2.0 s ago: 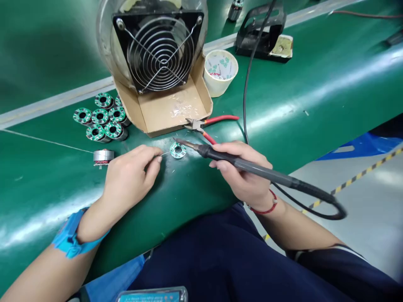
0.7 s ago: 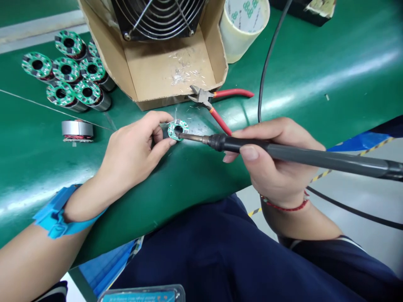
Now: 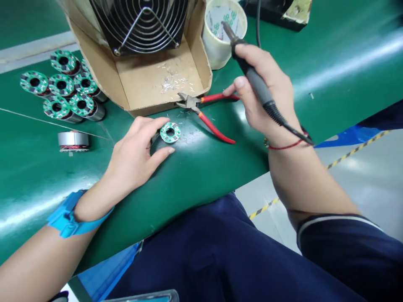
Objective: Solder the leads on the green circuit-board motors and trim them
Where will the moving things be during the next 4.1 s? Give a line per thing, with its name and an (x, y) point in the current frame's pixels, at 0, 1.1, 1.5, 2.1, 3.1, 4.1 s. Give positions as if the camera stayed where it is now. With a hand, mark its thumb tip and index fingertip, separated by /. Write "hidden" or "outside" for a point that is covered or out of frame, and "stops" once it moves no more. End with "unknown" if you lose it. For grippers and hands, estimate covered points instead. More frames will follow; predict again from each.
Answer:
soldering iron: (253, 77) (226, 131) (224, 100) (239, 90) (256, 106) (207, 144)
red-handled cutters: (205, 109) (196, 142) (197, 101) (202, 103) stops
thin solder wire: (79, 131) (64, 129) outside hidden outside (31, 156)
green circuit-board motor: (168, 134) (160, 140) outside outside outside hidden
green circuit-board motor: (74, 142) (74, 142) (74, 142) (74, 142) (115, 147) (175, 169)
left hand: (167, 146)/(167, 121) (169, 147)/(159, 127) (33, 42)/outside outside (125, 154)/(117, 138) (188, 182)/(186, 156)
right hand: (238, 85)/(232, 59) (213, 141)/(205, 131) (197, 120)/(206, 92) (219, 95)/(216, 72) (228, 112)/(231, 78) (177, 153)/(161, 134)

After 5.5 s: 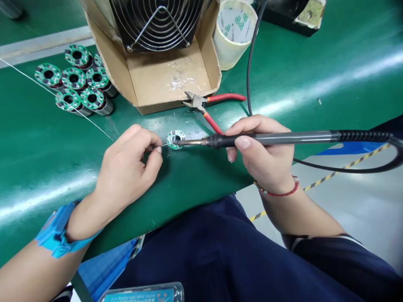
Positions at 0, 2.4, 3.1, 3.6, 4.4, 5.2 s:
soldering iron: (268, 139) (238, 89) (242, 83) (243, 83) (252, 88) (226, 134)
thin solder wire: (85, 117) outside outside outside outside (16, 131)
green circuit-board motor: (176, 140) outside hidden hidden hidden hidden
green circuit-board motor: hidden hidden outside (25, 80) stops
green circuit-board motor: hidden hidden hidden hidden outside (180, 155)
left hand: (154, 148)/(158, 150) (29, 13)/outside outside outside (17, 123)/(2, 117) (180, 170)/(178, 144)
right hand: (232, 138)/(225, 137) (208, 115)/(218, 84) (226, 86)/(227, 58) (224, 86)/(225, 57) (232, 85)/(230, 60) (191, 141)/(172, 105)

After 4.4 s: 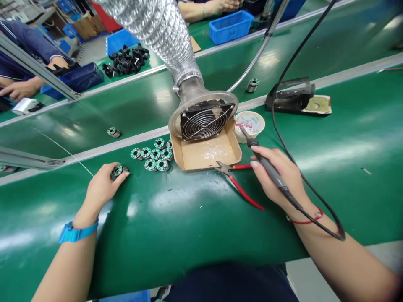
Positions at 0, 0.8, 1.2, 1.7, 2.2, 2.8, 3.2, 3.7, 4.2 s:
soldering iron: (268, 166) (243, 204) (237, 200) (224, 198) (265, 222) (280, 219) (276, 219) (283, 209) (261, 175)
thin solder wire: (72, 156) (143, 186) (153, 188) (147, 177) (156, 175) (159, 182) (155, 185) (155, 183) (150, 180)
green circuit-board motor: (118, 172) (214, 213) (218, 218) (210, 200) stops
left hand: (128, 172)/(122, 167) (212, 220)/(211, 198) (217, 228)/(217, 207) (204, 206)/(204, 193) (192, 200)/(199, 196) (198, 202)/(205, 195) (204, 205)/(208, 189) (204, 204)/(207, 190) (207, 204)/(209, 188)
right hand: (252, 162)/(248, 148) (220, 203)/(210, 183) (216, 206)/(206, 184) (205, 209)/(206, 181) (234, 209)/(231, 193) (249, 212)/(247, 207) (245, 210)/(245, 206) (259, 197)/(258, 194) (238, 196)/(247, 164)

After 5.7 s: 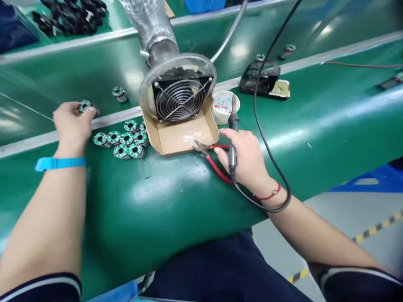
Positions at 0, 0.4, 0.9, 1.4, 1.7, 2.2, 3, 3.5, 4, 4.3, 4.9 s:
soldering iron: (233, 143) (244, 139) (249, 144) (255, 174) (233, 185) (216, 184) (216, 185) (195, 175) (252, 201) (257, 200) (257, 198)
thin solder wire: (31, 109) (36, 94) outside (74, 159) (110, 175) (130, 177) (135, 182) (109, 174) (128, 162) (123, 166) (89, 152)
green circuit-board motor: (87, 107) (62, 117) (62, 117) (62, 117) (62, 117) hidden hidden hidden hidden hidden hidden
green circuit-board motor: (119, 94) (109, 97) (76, 154) (161, 188) (188, 189) (191, 196) (192, 197) (184, 177) stops
left hand: (94, 112)/(83, 109) (112, 100)/(96, 85) (94, 156)/(85, 148) (165, 194)/(162, 181) (196, 199)/(191, 180) (203, 207)/(198, 188) (200, 207)/(201, 186) (174, 185)/(174, 169) (169, 183)/(179, 175) (168, 181)/(172, 172) (130, 176)/(125, 168)
right hand: (216, 150)/(219, 134) (231, 137)/(231, 119) (233, 140)/(233, 120) (226, 165)/(225, 146) (208, 184)/(198, 162) (198, 187)/(183, 168) (196, 188)/(183, 169) (188, 182)/(176, 167) (218, 196)/(215, 184) (223, 193)/(219, 183) (224, 191)/(221, 179)

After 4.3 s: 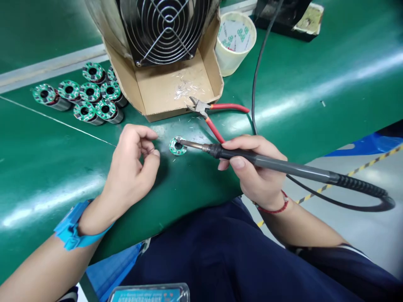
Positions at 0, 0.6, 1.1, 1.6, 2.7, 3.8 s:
soldering iron: (274, 164) (272, 162) (277, 167) (271, 167) (279, 154) (231, 145)
red-handled cutters: (213, 113) (213, 113) (213, 113) (213, 113) (213, 113) (205, 151)
thin solder wire: (79, 130) (18, 111) (76, 126) (88, 124) (88, 134) (80, 136)
left hand: (154, 151)/(158, 139) (102, 147)/(95, 138) (153, 160)/(156, 160) (160, 157)/(161, 159) (169, 154)/(174, 134) (177, 159)/(171, 146)
right hand: (224, 159)/(222, 147) (226, 157)/(224, 142) (225, 164)/(225, 151) (219, 165)/(218, 153) (235, 145)/(234, 134) (220, 153)/(212, 138)

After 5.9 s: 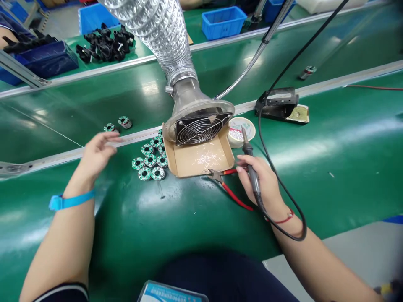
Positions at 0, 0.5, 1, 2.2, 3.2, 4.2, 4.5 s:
soldering iron: (252, 170) (252, 172) (270, 190) (239, 206) (232, 210) (268, 213) (270, 212)
thin solder wire: (54, 131) (50, 129) (61, 176) (153, 200) (138, 185) (144, 185) (144, 184)
green circuit-board motor: (125, 122) (122, 150) (130, 189) (234, 223) (214, 203) (205, 199) (204, 199)
left hand: (120, 149)/(121, 135) (125, 151)/(122, 144) (135, 190)/(130, 180) (202, 228)/(218, 203) (186, 190)/(185, 189) (197, 202)/(201, 184) (199, 201)/(201, 186)
right hand: (238, 168)/(235, 159) (239, 169)/(235, 159) (247, 183)/(245, 171) (211, 209)/(203, 193) (214, 204)/(207, 189) (242, 203)/(240, 207) (243, 202)/(242, 208)

